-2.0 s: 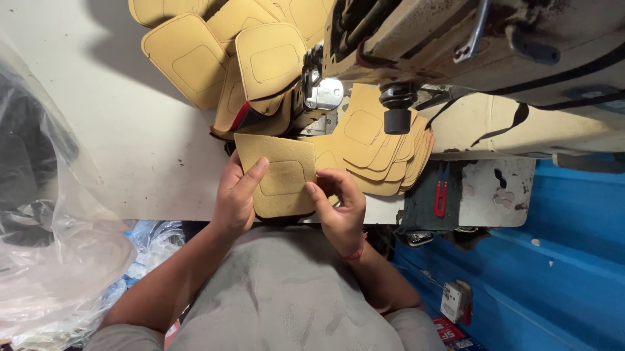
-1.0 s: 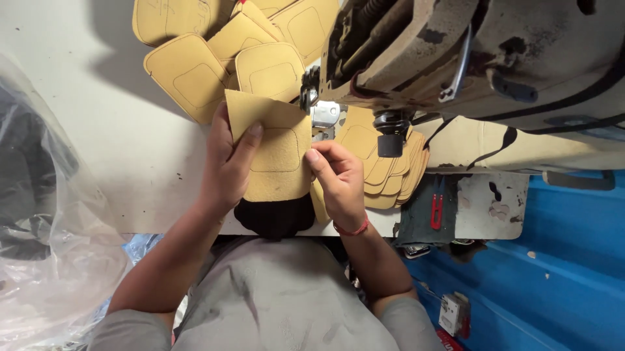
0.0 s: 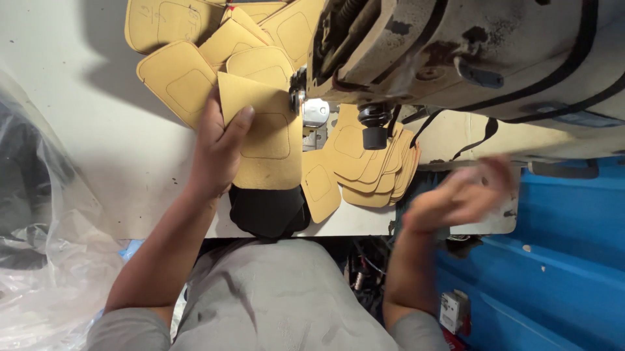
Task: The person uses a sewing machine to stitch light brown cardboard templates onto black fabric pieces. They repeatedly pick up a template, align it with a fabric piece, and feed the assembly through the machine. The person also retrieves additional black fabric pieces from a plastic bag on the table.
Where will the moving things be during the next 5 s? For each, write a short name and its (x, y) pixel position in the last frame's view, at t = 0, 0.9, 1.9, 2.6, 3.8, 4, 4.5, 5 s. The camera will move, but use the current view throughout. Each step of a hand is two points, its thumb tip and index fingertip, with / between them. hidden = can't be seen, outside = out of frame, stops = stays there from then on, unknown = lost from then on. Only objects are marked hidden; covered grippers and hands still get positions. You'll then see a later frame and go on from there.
tan template with red-edged black backing: (262, 133) (262, 123) (251, 80) (232, 86) (243, 130) (247, 133) (247, 115) (242, 116)
left hand: (247, 109)/(241, 73) (256, 154)/(264, 144) (255, 102)/(259, 98) (247, 116)/(254, 109) (258, 145)/(261, 145) (263, 146)/(270, 149) (263, 125)/(273, 133) (249, 134)/(280, 155)
right hand: (471, 171)/(483, 159) (299, 177)/(288, 175) (290, 193)/(282, 195) (296, 199)/(288, 200) stops

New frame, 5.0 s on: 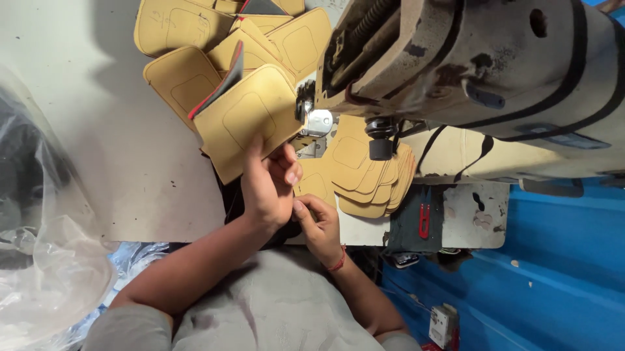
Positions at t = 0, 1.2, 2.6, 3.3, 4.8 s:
tan template with red-edged black backing: (248, 120) (263, 151) (266, 105) (265, 58) (268, 182)
left hand: (254, 137)/(285, 159) (231, 140)/(247, 133) (257, 125)/(254, 101) (259, 83)/(259, 66) (254, 184)/(257, 181)
right hand: (296, 205)/(290, 207) (288, 192)/(280, 185) (310, 161)/(292, 163) (540, 180)/(549, 174) (300, 218)/(296, 204)

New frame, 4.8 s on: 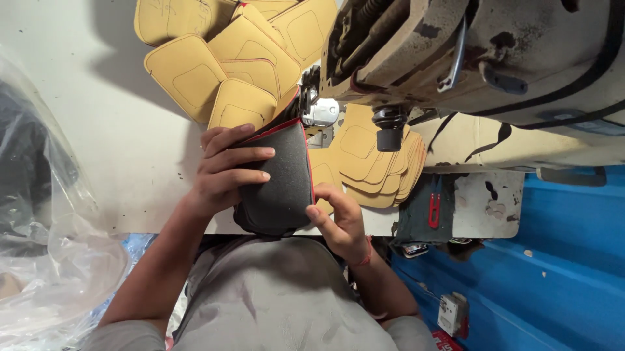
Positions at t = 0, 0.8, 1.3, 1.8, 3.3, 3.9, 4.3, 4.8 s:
tan template with red-edged black backing: (276, 175) (267, 175) (262, 170) (272, 168) (270, 137) (252, 99) (269, 68) (264, 79)
left hand: (262, 177)/(265, 175) (254, 169)/(253, 169) (249, 162)/(248, 167) (258, 165)/(258, 165) (261, 125)/(260, 122) (251, 72)/(257, 69) (251, 47)/(235, 9) (268, 195)/(241, 166)
right hand: (309, 211)/(305, 198) (315, 200)/(295, 194) (327, 203)/(311, 197) (308, 211)/(295, 202) (497, 176)/(531, 172) (512, 164)/(532, 154) (506, 161)/(540, 157) (313, 206)/(348, 171)

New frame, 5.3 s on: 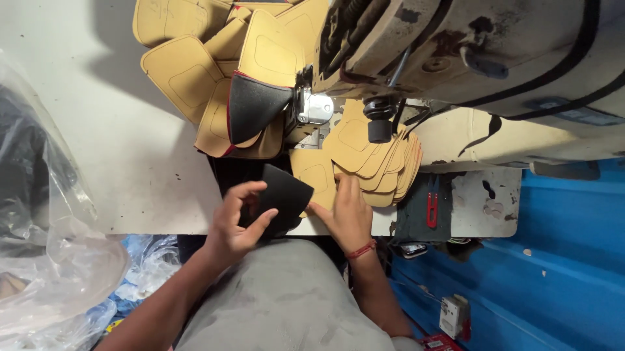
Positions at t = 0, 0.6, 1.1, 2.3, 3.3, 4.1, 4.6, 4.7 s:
tan cardboard template: (314, 177) (352, 188) (283, 194) (260, 169) (263, 125) (261, 118) (261, 99) (261, 94)
black fabric piece: (280, 198) (266, 185) (268, 155) hidden hidden hidden hidden hidden
left hand: (274, 211)/(262, 182) (258, 185)/(262, 165) (247, 176)/(275, 163) (253, 158)/(249, 134) (251, 110)/(247, 86) (257, 157)/(267, 134) (260, 139)/(270, 115) (261, 134)/(267, 106)
right hand: (306, 203)/(336, 175) (385, 190)/(380, 182) (315, 207)/(317, 199) (301, 186)/(305, 186) (513, 172)/(539, 161) (300, 185)/(295, 182) (304, 166)/(293, 165) (304, 161)/(293, 160)

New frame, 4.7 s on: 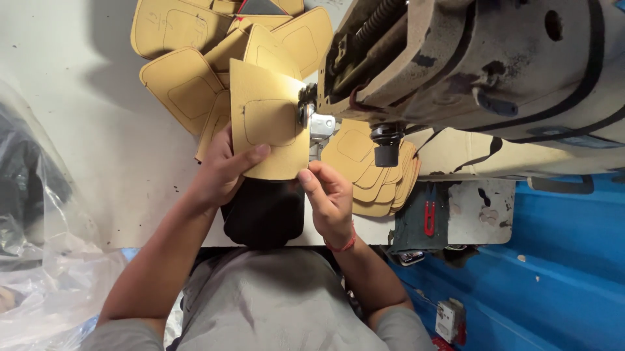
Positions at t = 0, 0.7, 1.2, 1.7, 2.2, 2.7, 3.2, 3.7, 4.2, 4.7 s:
tan cardboard template: (270, 121) (253, 92) (248, 117) (244, 127) (250, 129) (253, 114) (251, 122) (255, 138) (260, 148) (268, 154)
left hand: (264, 148)/(269, 120) (263, 114)/(245, 83) (243, 145)/(262, 140) (244, 144)/(252, 146) (265, 142)/(262, 135) (262, 127)/(268, 127) (240, 153)/(265, 159) (259, 176)/(292, 200) (237, 154)/(215, 120) (262, 186)/(251, 158)
right hand: (306, 174)/(295, 172) (283, 186)/(276, 189) (295, 206)/(293, 209) (292, 209)/(291, 209) (291, 208)/(289, 206) (291, 208)/(290, 206) (290, 210)/(289, 208) (292, 211)/(290, 205) (294, 207)/(283, 200) (301, 209)/(288, 211)

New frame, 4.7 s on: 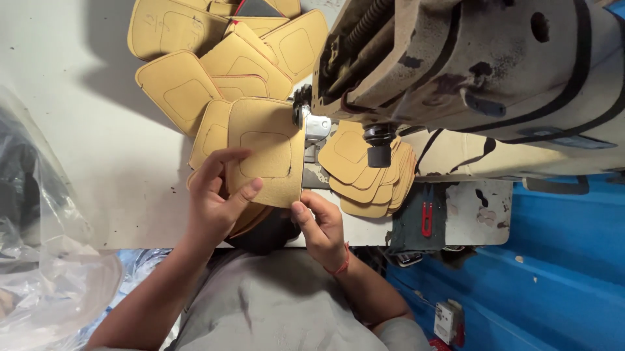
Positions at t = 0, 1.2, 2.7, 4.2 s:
tan template with red-edged black backing: (210, 138) (210, 138) (210, 138) (235, 207)
tan cardboard template: (266, 151) (265, 74) (268, 105) (268, 105)
black fabric piece: (266, 232) (266, 232) (266, 232) (262, 246)
pile of stitched tan pieces: (220, 57) (220, 57) (221, 54) (219, 91)
left hand: (259, 182)/(248, 155) (272, 109)/(260, 75) (220, 92)/(211, 49) (238, 215)/(238, 202)
right hand: (298, 206)/(285, 208) (525, 176)/(535, 170) (495, 174)/(524, 168) (285, 218)/(303, 181)

